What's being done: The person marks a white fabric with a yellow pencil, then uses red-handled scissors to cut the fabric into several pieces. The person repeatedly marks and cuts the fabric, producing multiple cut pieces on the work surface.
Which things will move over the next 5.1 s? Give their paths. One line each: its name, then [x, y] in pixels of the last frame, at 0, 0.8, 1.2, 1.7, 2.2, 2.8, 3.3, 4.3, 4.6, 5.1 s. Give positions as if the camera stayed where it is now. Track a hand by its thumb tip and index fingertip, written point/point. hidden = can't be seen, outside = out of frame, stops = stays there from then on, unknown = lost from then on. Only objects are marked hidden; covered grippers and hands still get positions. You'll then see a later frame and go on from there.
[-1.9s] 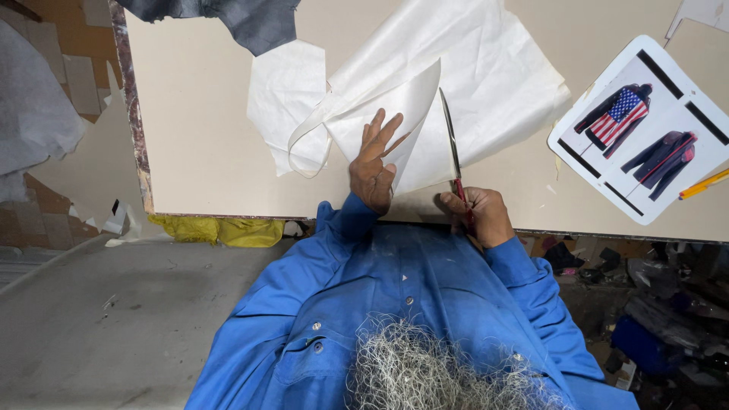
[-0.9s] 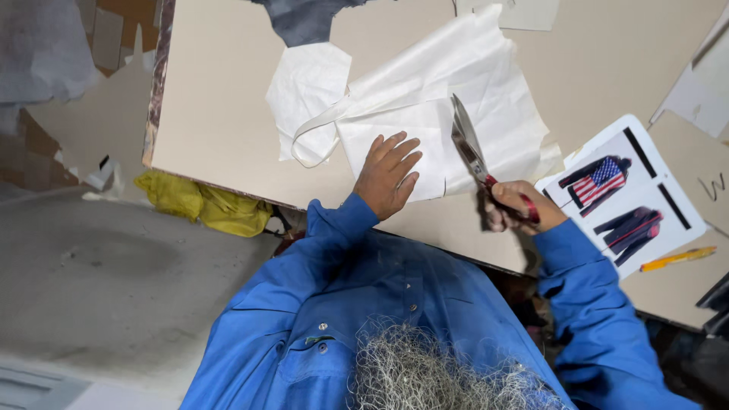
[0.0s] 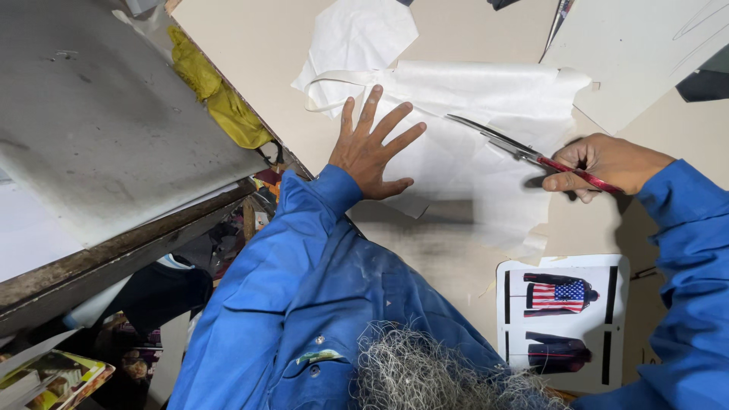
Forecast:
red-handled scissors: [533, 156] [537, 163] [526, 152] [508, 141] [495, 128] [484, 121] [547, 103] [437, 312] [453, 306] [454, 320]
large white fabric sheet: [484, 137] [485, 147] [484, 141] [490, 134] [497, 132] [502, 124] [578, 72] [617, 205] stops
long white fabric piece: hidden hidden hidden hidden hidden hidden [434, 143] [483, 212] [477, 210] [469, 208]
left hand: [408, 185]/[425, 124] [409, 184]/[416, 130] [412, 178]/[413, 127] [414, 177]/[412, 127] [414, 176]/[412, 126] [417, 173]/[413, 125] [418, 165]/[414, 119] [449, 267]/[502, 244] [444, 267]/[496, 232] [436, 246]/[487, 234]
right hand: [538, 186]/[575, 192] [539, 199]/[581, 198] [532, 190]/[566, 190] [512, 182]/[546, 180] [499, 173]/[534, 167] [491, 166]/[532, 154] [525, 154]/[578, 148] [436, 343]/[421, 337] [453, 346]/[431, 338] [451, 354]/[426, 350]

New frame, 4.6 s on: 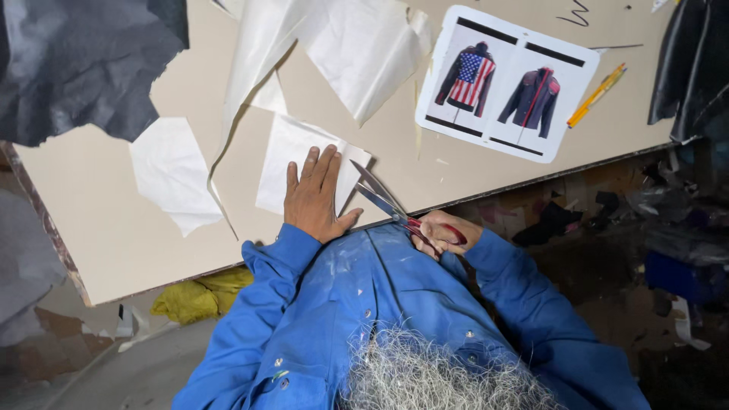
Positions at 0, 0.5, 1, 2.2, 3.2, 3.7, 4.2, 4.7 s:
red-handled scissors: [401, 216] [418, 220] [425, 221] [421, 215] [407, 175] [393, 173] [381, 166] [368, 158]
long white fabric piece: [305, 169] [304, 173] [304, 171] [290, 178] [290, 169] [295, 169] stops
left hand: [354, 212]/[335, 156] [337, 209]/[337, 163] [338, 210]/[334, 160] [333, 206]/[335, 167] [342, 200]/[342, 166] [347, 201]/[346, 167] [346, 201]/[346, 172] [346, 206]/[348, 174]
right hand: [431, 236]/[429, 247] [440, 241]/[443, 256] [436, 249]/[446, 255] [434, 241]/[452, 243] [420, 206]/[442, 205] [400, 201]/[428, 202] [385, 192]/[406, 198] [372, 186]/[390, 193]

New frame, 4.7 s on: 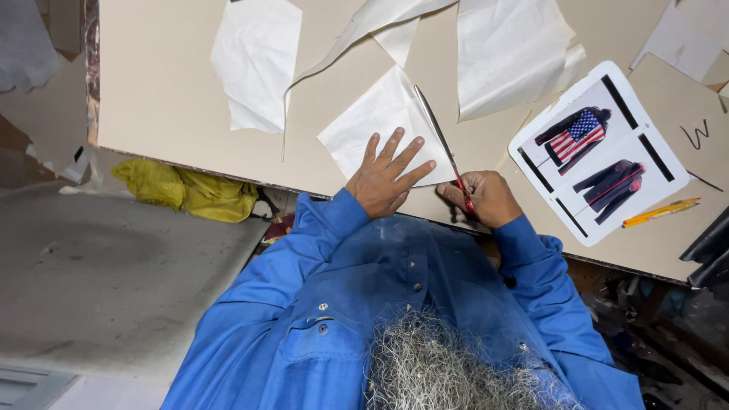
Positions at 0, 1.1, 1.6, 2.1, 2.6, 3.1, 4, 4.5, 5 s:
red-handled scissors: [450, 159] [535, 115] [535, 115] [535, 115] [535, 115] [535, 115] [535, 115] [535, 115] [526, 152]
bunch of yellow pencils: [661, 212] [661, 212] [580, 179] [502, 148] [427, 117] [406, 118] [395, 126] [547, 50] [541, 20]
long white fabric piece: [385, 130] [458, 158] [457, 157] [458, 149] [465, 146] [465, 147] [461, 145] [450, 149] [396, 153]
left hand: [403, 188]/[434, 164] [357, 141]/[366, 132] [342, 145]/[324, 112] [369, 158]/[371, 109] [357, 135]/[338, 91] [349, 129]/[343, 108] [349, 130]/[336, 101] [391, 154]/[395, 124] [362, 167]/[397, 162]
right hand: [444, 187]/[452, 202] [522, 178]/[530, 157] unknown

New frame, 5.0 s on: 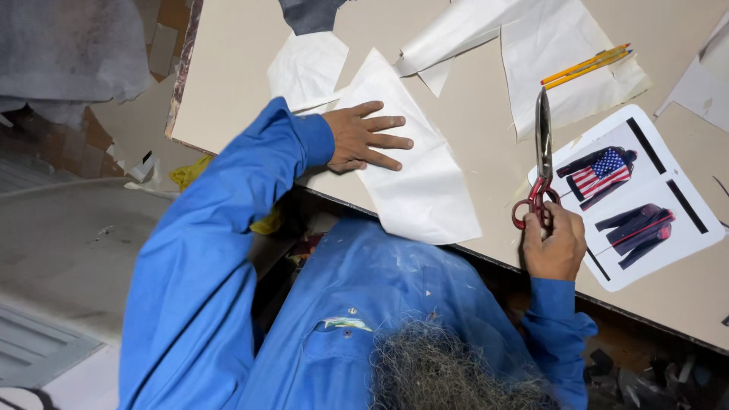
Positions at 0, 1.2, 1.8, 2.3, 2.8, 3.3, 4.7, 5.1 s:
red-handled scissors: [542, 171] [429, 186] [440, 180] [466, 188] [466, 197] [447, 195] [467, 199] [407, 159]
large white fabric sheet: [552, 48] [552, 48] [552, 48] [552, 48] [552, 48] [552, 48] [552, 48] [499, 70]
long white fabric piece: [404, 154] [361, 171] [367, 169] [364, 166] [361, 167] [345, 150] [373, 142] [355, 142]
left hand: [372, 164]/[405, 162] [373, 219]/[399, 196] [373, 224]/[399, 199] [366, 222]/[394, 206] [365, 222]/[390, 191] [381, 200]/[402, 168] [384, 235]/[410, 210] [373, 239]/[399, 209]
right hand: [530, 215]/[547, 203] [419, 201]/[413, 220] [426, 196]/[421, 215] [460, 210]/[470, 225] [461, 227]/[486, 233] [447, 225]/[465, 238] [449, 227]/[466, 236] [434, 195]/[455, 195]

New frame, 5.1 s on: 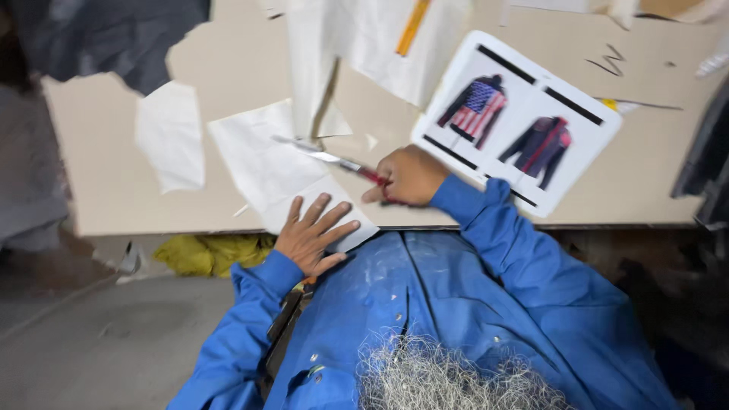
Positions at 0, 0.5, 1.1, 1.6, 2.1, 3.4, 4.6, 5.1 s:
red-handled scissors: [346, 165] [380, 152] [327, 158] [342, 154] [369, 155] [390, 169] [445, 184] [462, 151]
large white fabric sheet: [376, 48] outside stops
long white fabric piece: [285, 177] [284, 181] [286, 165] [286, 161] [277, 158] [280, 177] [308, 130] [319, 97]
left hand: [345, 254]/[356, 217] [320, 176]/[285, 128] [309, 163]/[300, 128] [312, 166]/[305, 133] [310, 172]/[313, 145] [339, 198]/[355, 174] [324, 154]/[326, 118] [351, 150]/[351, 108]
right hand: [372, 193]/[397, 182] [376, 179]/[383, 190] [324, 176]/[333, 195] [341, 179]/[354, 193] [376, 185]/[393, 193] [388, 192]/[391, 207] [439, 217]/[443, 220] [456, 188]/[474, 184]

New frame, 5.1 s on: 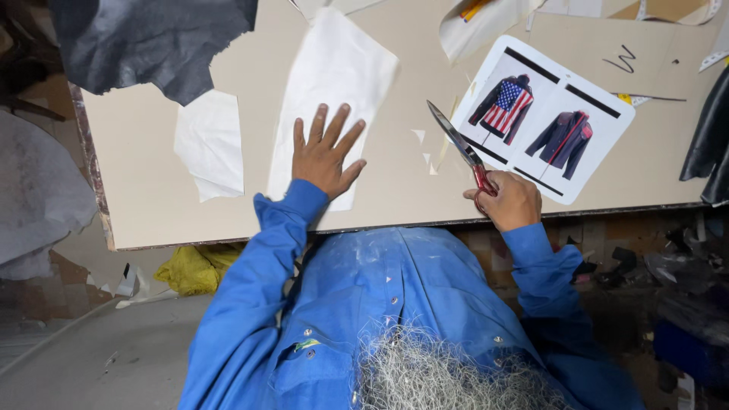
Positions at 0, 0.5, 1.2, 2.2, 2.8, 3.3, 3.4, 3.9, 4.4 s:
red-handled scissors: [472, 157] [457, 134] stops
bunch of yellow pencils: [474, 8] outside [388, 177] [387, 167] [361, 191] [384, 165] [363, 187] [404, 137] [516, 91]
long white fabric piece: [328, 108] [312, 109] [311, 112] [315, 113] [315, 107] [313, 107] [312, 105] [312, 108] [318, 110]
left hand: [362, 160]/[361, 119] [272, 158]/[267, 140] [317, 192]/[290, 140] [320, 193]/[293, 138] [320, 192]/[294, 135] [321, 192]/[294, 136] [323, 193]/[295, 136] [322, 195]/[296, 140] [254, 182]/[227, 146]
right hand: [468, 194]/[485, 189] [499, 1]/outside [373, 172]/[370, 169] [361, 158]/[362, 157] [344, 188]/[341, 176] [364, 158]/[366, 152] [352, 169]/[356, 159] [384, 128]/[383, 123] [512, 121]/[531, 77]

